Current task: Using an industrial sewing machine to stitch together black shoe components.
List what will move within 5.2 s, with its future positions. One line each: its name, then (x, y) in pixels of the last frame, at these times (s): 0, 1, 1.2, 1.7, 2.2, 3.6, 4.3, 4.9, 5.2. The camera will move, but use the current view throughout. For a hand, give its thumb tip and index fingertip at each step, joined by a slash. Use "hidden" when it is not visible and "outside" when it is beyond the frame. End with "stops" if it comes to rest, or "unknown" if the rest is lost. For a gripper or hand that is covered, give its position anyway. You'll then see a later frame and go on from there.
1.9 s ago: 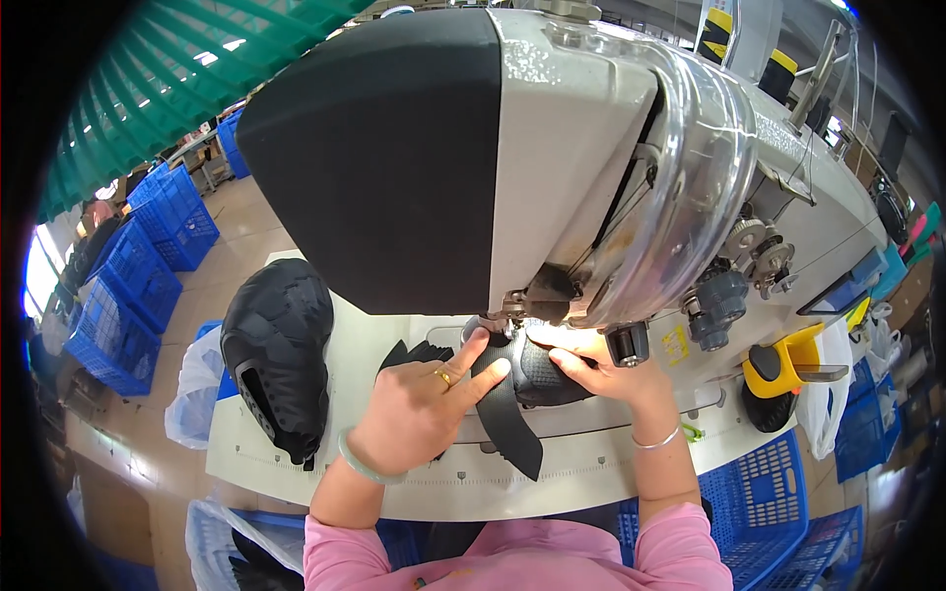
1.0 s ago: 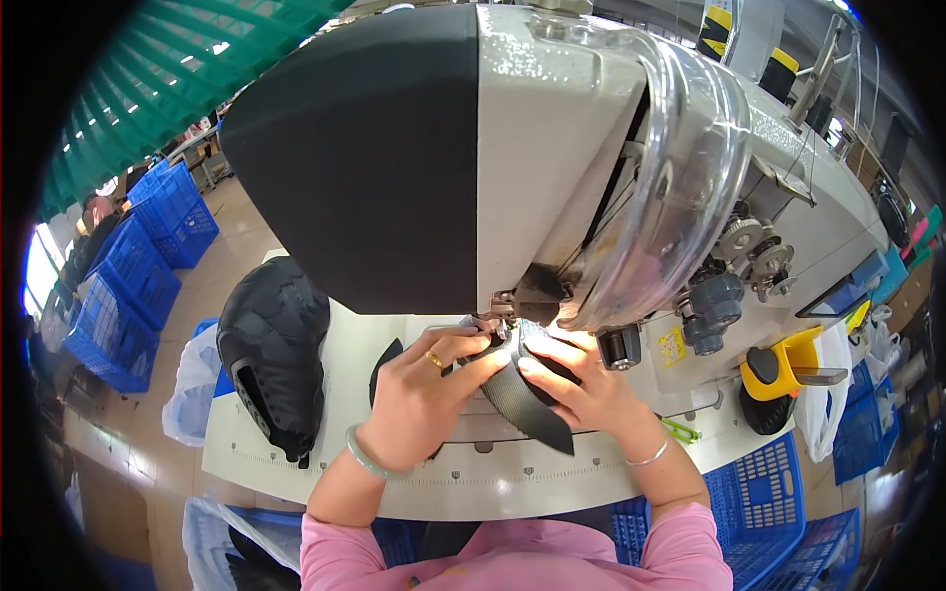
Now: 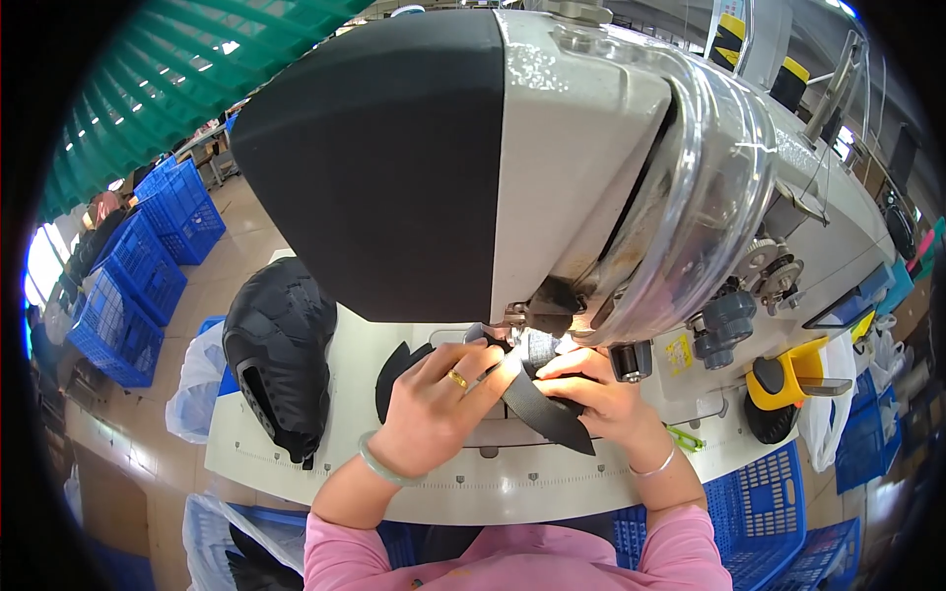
curved black toe cap strip: (541, 408) (543, 395) (542, 392) (533, 353) (541, 395) (532, 395) (515, 349) (531, 387) (530, 388)
left hand: (483, 395)/(508, 369) (489, 387)/(508, 362) (488, 386)/(507, 360) (488, 374)/(499, 351) (496, 394)/(511, 369) (489, 391)/(508, 366) (492, 355)/(495, 336) (491, 387)/(511, 361) (489, 395)/(502, 364)
right hand: (558, 408)/(536, 389) (551, 392)/(534, 369) (553, 388)/(536, 366) (553, 388)/(530, 367) (543, 399)/(531, 370) (539, 421)/(526, 390) (527, 396)/(509, 369) (539, 411)/(503, 399) (547, 412)/(509, 404)

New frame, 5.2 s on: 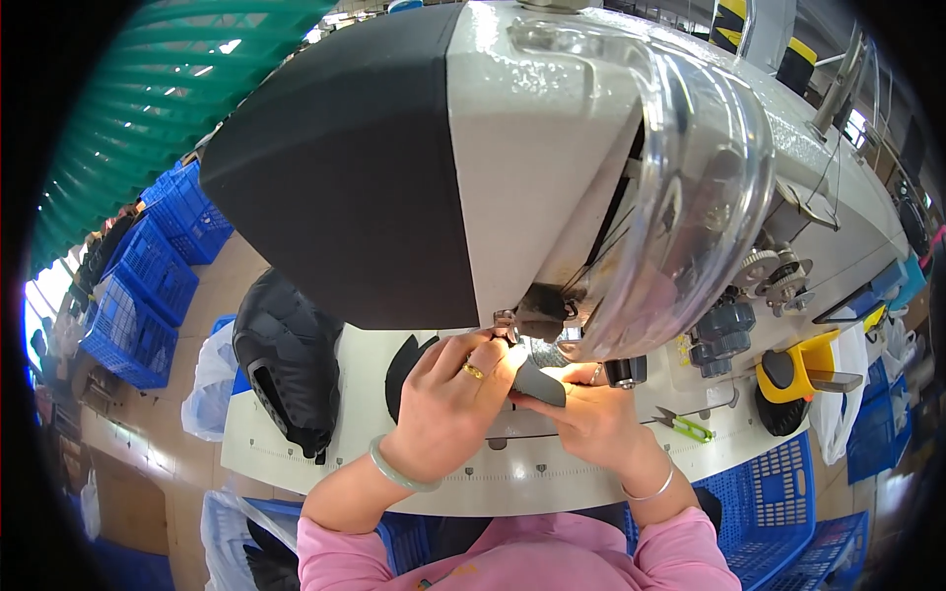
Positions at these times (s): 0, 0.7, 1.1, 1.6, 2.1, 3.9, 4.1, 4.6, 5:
curved black toe cap strip: (535, 383) (534, 379) (533, 350) (530, 383) (530, 377) (526, 379) (526, 376) (524, 373) (525, 368)
left hand: (493, 390)/(506, 360) (492, 386)/(507, 356) (494, 361)/(504, 339) (495, 383)/(510, 360) (497, 375)/(512, 354) (484, 382)/(509, 361) stops
right hand: (553, 406)/(514, 399) (553, 403)/(513, 393) (544, 397)/(512, 383) (559, 412)/(511, 388) (561, 401)/(517, 386) (561, 403)/(532, 393) (560, 402)/(535, 391) (565, 386)/(566, 370) (554, 372)/(545, 332)

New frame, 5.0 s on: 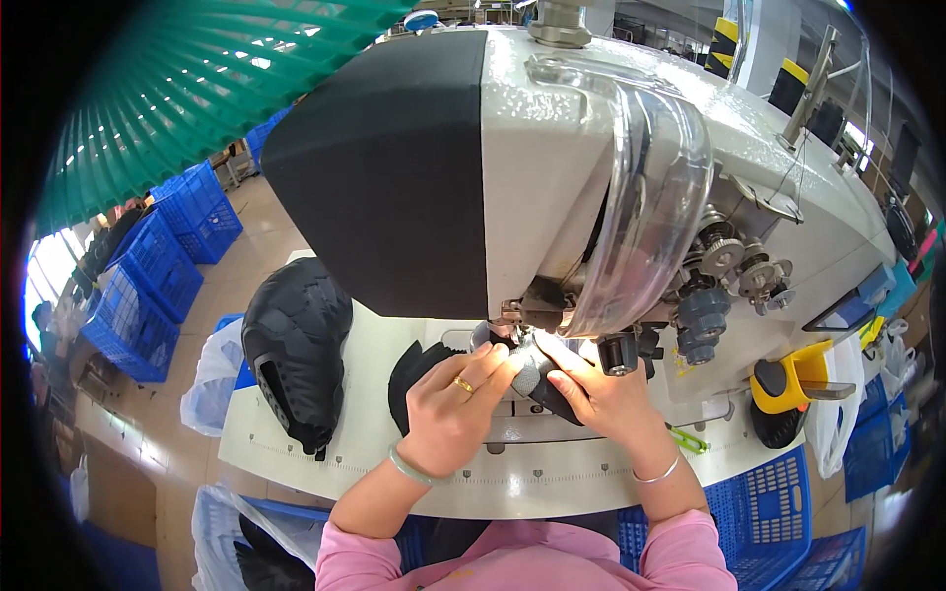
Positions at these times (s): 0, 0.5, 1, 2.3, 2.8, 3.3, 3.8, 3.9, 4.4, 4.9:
black shoe upper: (550, 377) (545, 381) (547, 385) (541, 389) (540, 388) (572, 373) (583, 369) (582, 370) (541, 375) (542, 367)
curved black toe cap strip: (525, 372) (522, 367) (521, 364) (517, 358) (518, 356) (520, 353) (520, 349) (520, 348) (513, 341) (516, 351)
left hand: (489, 380)/(511, 361) (489, 383)/(512, 356) (489, 383)/(514, 361) (500, 374)/(508, 359) (494, 367)/(507, 354) (496, 366)/(506, 355) (488, 361)/(502, 349) (489, 357)/(503, 346) (490, 356)/(504, 344) (495, 369)/(506, 352)
right hand: (552, 378)/(544, 340) (541, 373)/(557, 370) (541, 372)/(558, 373) (538, 377)/(546, 366) (533, 373)/(545, 336) (534, 377)/(542, 340) (528, 369)/(540, 335) (534, 367)/(541, 335) (534, 362)/(553, 381) (552, 367)/(558, 351)

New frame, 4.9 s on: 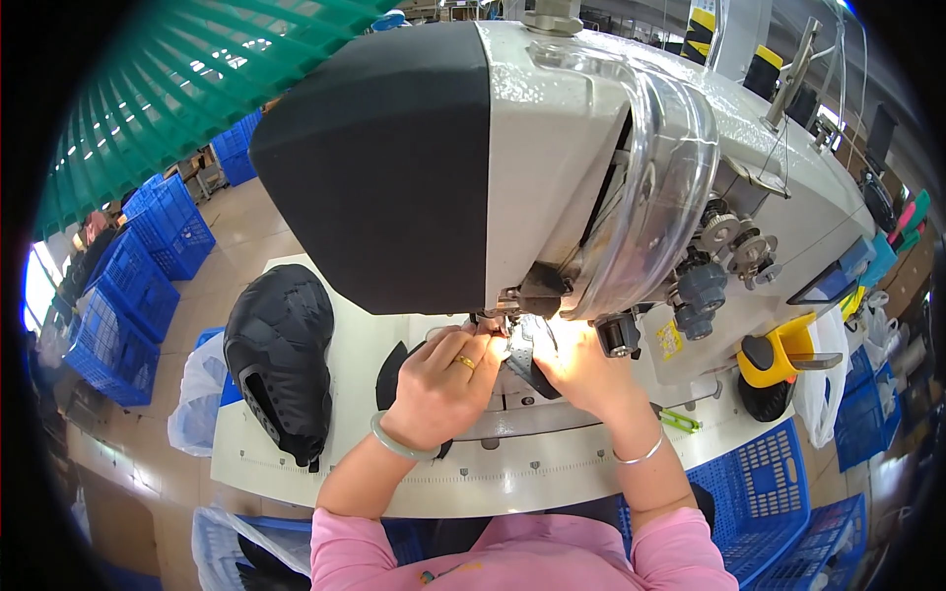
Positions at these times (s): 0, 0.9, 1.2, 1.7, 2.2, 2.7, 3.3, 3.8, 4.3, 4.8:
black shoe upper: (532, 358) (508, 337) (506, 335) (491, 326) (317, 244) (494, 454) (506, 476) (504, 480) (355, 442) (291, 359)
curved black toe cap strip: (506, 343) hidden hidden hidden hidden (487, 400) (495, 417) (496, 423) hidden hidden
left hand: (486, 362)/(497, 344) (467, 305)/(472, 302) (468, 305)/(469, 307) (468, 294)/(468, 287) (308, 214)/(301, 201) (477, 413)/(464, 426) (503, 434)/(510, 430) (480, 442)/(505, 432) (317, 395)/(303, 376) (246, 319)/(230, 303)
right hand: (541, 358)/(545, 341) (547, 368)/(535, 331) (551, 355)/(532, 321) (555, 352)/(531, 318) (573, 337)/(567, 311) (509, 420)/(483, 403) (533, 406)/(509, 424) (530, 410)/(525, 441) (528, 456)/(504, 443) (702, 410)/(698, 404)

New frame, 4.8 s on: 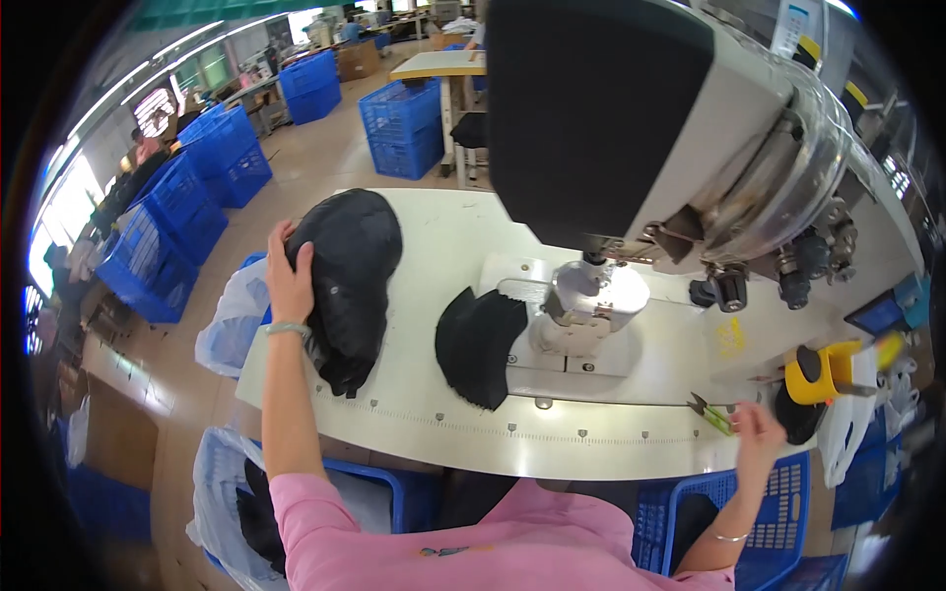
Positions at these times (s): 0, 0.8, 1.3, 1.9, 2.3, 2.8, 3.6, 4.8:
black shoe upper: (795, 417) (792, 418) (729, 468) (601, 369) (600, 333) (605, 338) (611, 331) (619, 315)
curved black toe cap strip: (483, 346) (483, 346) (482, 347) (485, 330) (543, 350) (561, 315) stops
left hand: (305, 241)/(289, 223) (386, 290)/(390, 258) (475, 333)/(473, 288) (474, 321)/(478, 268) (538, 354)/(577, 315) (549, 357)/(582, 320) (549, 346)/(583, 312) (560, 330)/(582, 302)
right hand: (739, 410)/(736, 404) (813, 427)/(820, 419) (771, 467)/(764, 456) (632, 384)/(621, 360) (625, 357)/(610, 327) (641, 363)/(615, 329) (647, 357)/(613, 326) (640, 365)/(623, 332)

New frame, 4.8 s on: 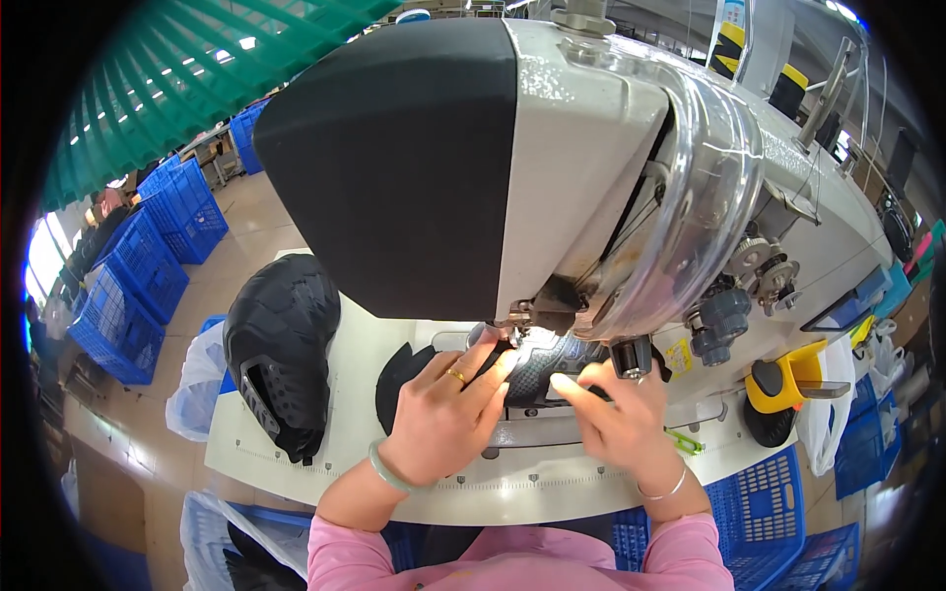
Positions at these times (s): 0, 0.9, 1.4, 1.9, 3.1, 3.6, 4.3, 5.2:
black shoe upper: (544, 372) (557, 379) (554, 377) (552, 386) (547, 385) (547, 359) stops
curved black toe cap strip: (491, 369) (474, 432) (485, 426) (496, 421) (530, 361) (544, 414) (547, 404) (544, 398)
left hand: (493, 388)/(511, 359) (486, 392)/(504, 364) (494, 392)/(504, 354) (451, 392)/(501, 371) (481, 376)/(500, 350) (492, 396)/(513, 375) stops
right hand: (584, 410)/(559, 383) (536, 399)/(534, 368) (538, 386)/(534, 361) (548, 372)/(548, 362) (565, 400)/(533, 373) (539, 419)/(534, 393) (548, 392)/(536, 380) (542, 397)/(537, 376)

